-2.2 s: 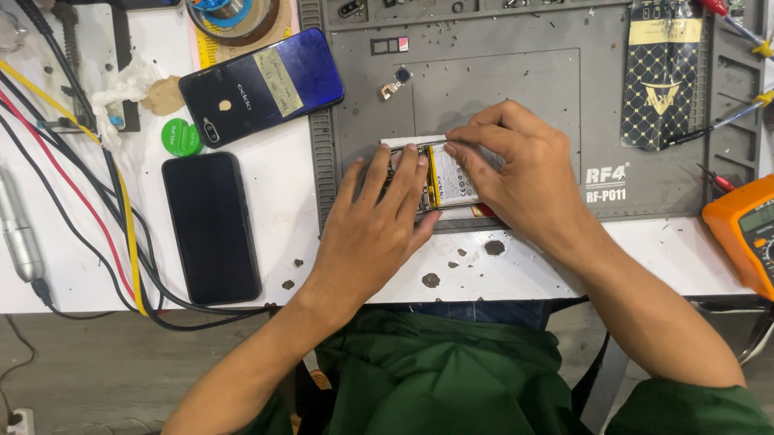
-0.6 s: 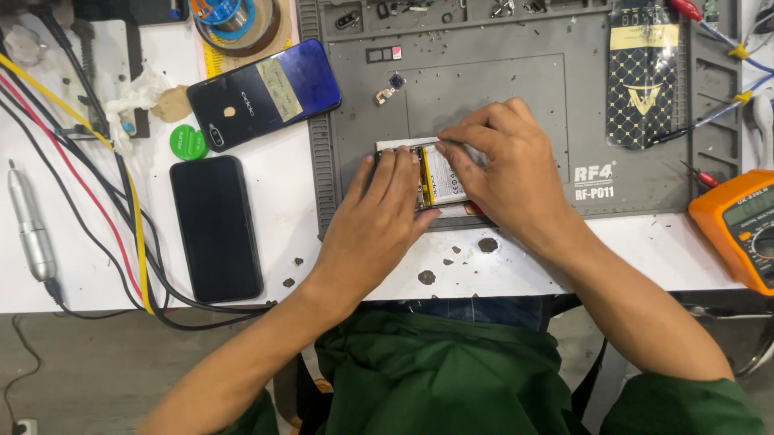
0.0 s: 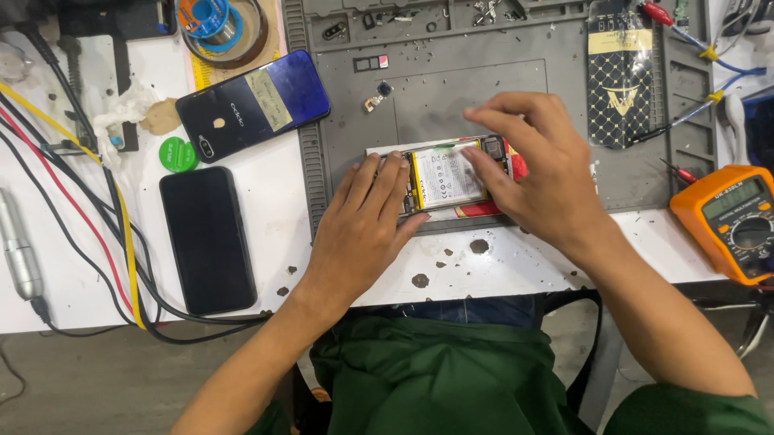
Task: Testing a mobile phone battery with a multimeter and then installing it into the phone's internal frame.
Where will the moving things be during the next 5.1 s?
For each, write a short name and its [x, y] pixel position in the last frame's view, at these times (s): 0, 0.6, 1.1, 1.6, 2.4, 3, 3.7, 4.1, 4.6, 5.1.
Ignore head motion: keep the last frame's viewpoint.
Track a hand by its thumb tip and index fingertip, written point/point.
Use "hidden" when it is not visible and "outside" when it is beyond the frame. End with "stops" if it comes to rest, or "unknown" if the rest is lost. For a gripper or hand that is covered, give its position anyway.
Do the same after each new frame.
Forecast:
yellow cable: [125, 220] [125, 220] [125, 220] [125, 220] [125, 220] [125, 220] [134, 278] [91, 301] [120, 337] [273, 279]
opened phone frame with battery: [440, 176] [438, 180] [440, 177] [436, 178] [433, 181] [422, 189] [437, 188] stops
left hand: [426, 215]/[403, 165] [422, 217]/[398, 163] [420, 218]/[403, 165] [420, 220]/[399, 164] [412, 223]/[398, 165] [165, 243]/[146, 238] [117, 317]/[142, 229] [13, 365]/[57, 271] outside [108, 238]/[125, 225]
right hand: [463, 159]/[467, 122] [463, 209]/[466, 173] [471, 205]/[468, 179] [457, 212]/[458, 172] [430, 219]/[427, 159] [406, 225]/[397, 173] [225, 399]/[190, 304] [161, 425]/[172, 387] outside [629, 338]/[594, 302]

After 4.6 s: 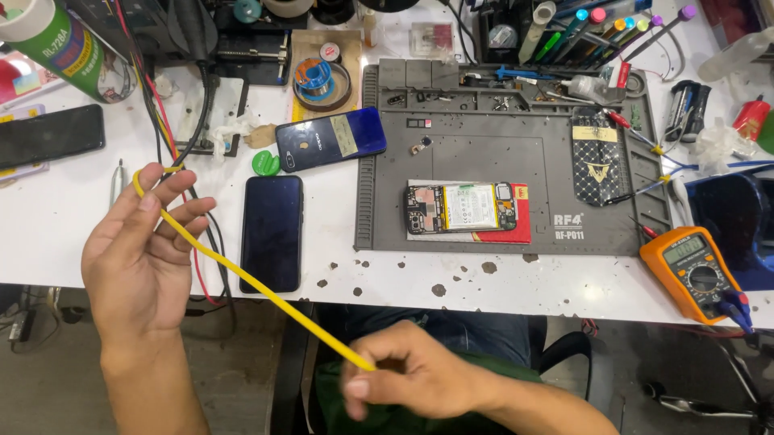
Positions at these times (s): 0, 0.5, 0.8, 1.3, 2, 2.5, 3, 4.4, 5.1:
yellow cable: [224, 262] [321, 264] [353, 224] [402, 192] [415, 138] stops
left hand: [150, 198]/[160, 173] [217, 202]/[224, 200] [255, 189]/[248, 178] [402, 239]/[391, 220] [437, 245]/[434, 193] [441, 240]/[440, 195] [440, 240]/[443, 195] [439, 237]/[439, 195] [438, 241]/[436, 188]
right hand: [350, 388]/[370, 398] [612, 350]/[582, 322] [721, 326]/[721, 311] outside [601, 226]/[616, 192] [575, 227]/[588, 192] [572, 230]/[585, 196] [571, 231]/[583, 197] [581, 235]/[593, 216]

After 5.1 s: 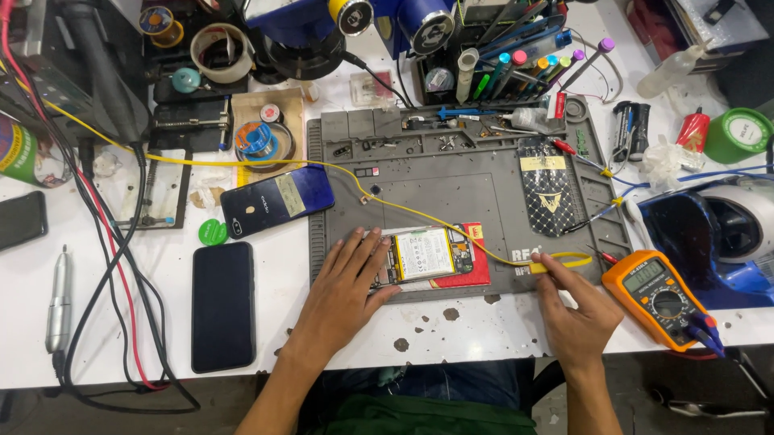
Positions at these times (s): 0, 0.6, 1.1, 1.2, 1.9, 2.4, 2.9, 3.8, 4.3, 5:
yellow cable: [362, 190] [361, 191] [357, 186] [357, 185] [357, 189] [356, 188] [355, 187] [355, 188] [353, 186] [346, 185]
right hand: [538, 273]/[545, 254] [509, 282]/[506, 265] [503, 281]/[501, 255] [504, 281]/[502, 255] [502, 283]/[502, 256] [503, 282]/[502, 255] [502, 283]/[503, 255] [503, 281]/[503, 254] [511, 282]/[506, 263] [477, 285]/[475, 271]

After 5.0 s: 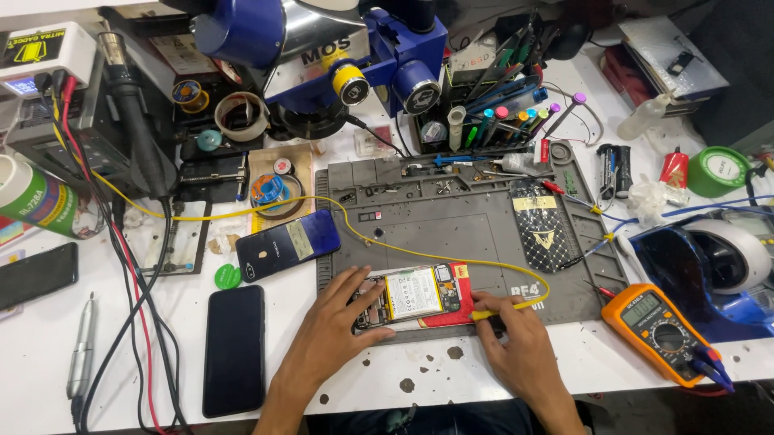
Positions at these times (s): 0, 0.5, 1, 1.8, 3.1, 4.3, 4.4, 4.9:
opened phone frame with battery: [405, 295] [400, 293] [400, 295] [401, 297] [409, 298] [387, 289] [387, 289] [399, 294]
left hand: [388, 335]/[379, 282] [463, 343]/[460, 292] [468, 321]/[463, 305] [461, 318]/[455, 306] [468, 333]/[459, 311] [368, 249]/[374, 242] [341, 261]/[345, 251] [397, 323]/[374, 286]
right hand: [477, 323]/[475, 309] [482, 324]/[478, 289] [398, 149]/[382, 127] [350, 91]/[349, 94] outside [497, 254]/[478, 230] [473, 291]/[466, 276] [492, 312]/[489, 303]

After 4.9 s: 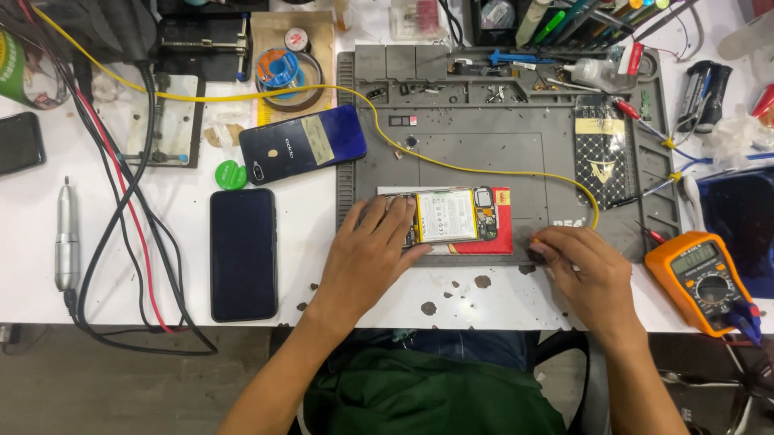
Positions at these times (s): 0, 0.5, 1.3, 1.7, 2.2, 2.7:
left hand: [428, 247]/[408, 204] [428, 251]/[413, 197] [482, 247]/[492, 212] [480, 248]/[494, 216] stops
right hand: [535, 246]/[534, 236] [524, 211]/[521, 203] [522, 221]/[528, 217] [525, 215]/[522, 207] [506, 220]/[505, 209] [500, 219]/[499, 210]

